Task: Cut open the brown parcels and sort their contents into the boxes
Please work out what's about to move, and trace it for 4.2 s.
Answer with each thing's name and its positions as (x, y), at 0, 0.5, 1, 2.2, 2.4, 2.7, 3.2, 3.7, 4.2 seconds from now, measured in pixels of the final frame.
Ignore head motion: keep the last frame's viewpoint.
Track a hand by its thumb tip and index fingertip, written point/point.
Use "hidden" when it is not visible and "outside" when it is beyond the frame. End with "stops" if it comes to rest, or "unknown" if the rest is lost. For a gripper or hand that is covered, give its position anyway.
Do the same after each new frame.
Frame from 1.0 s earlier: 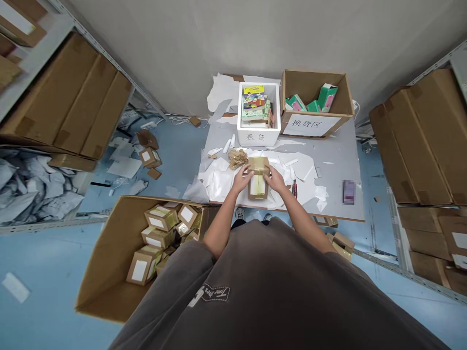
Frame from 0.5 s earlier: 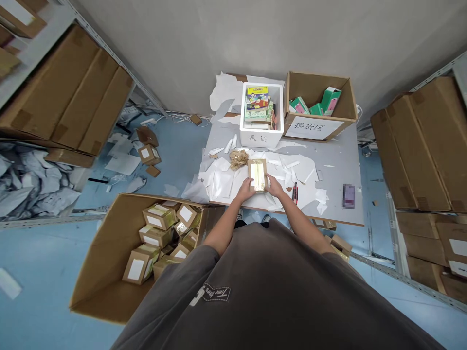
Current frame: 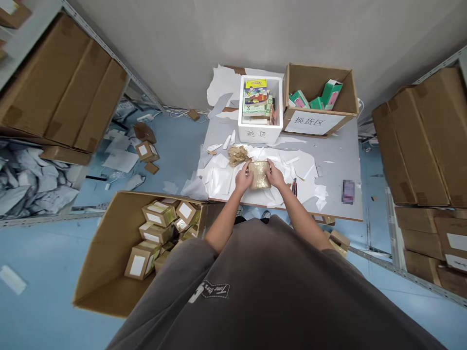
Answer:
red and black utility knife: (295, 189) (295, 189) (295, 189) (299, 184) (288, 175) (264, 170) (261, 168) hidden hidden
left hand: (252, 172)/(249, 162) (253, 184)/(251, 167) (255, 180)/(251, 167) (257, 192)/(252, 168) (261, 191)/(255, 167) (268, 187)/(258, 168) stops
right hand: (266, 170)/(266, 160) (263, 181)/(263, 165) (264, 178)/(261, 166) (294, 186)/(298, 183) (283, 177)/(286, 170) (262, 170)/(263, 169) (260, 175)/(264, 168) (264, 181)/(264, 171) (279, 198)/(276, 192)

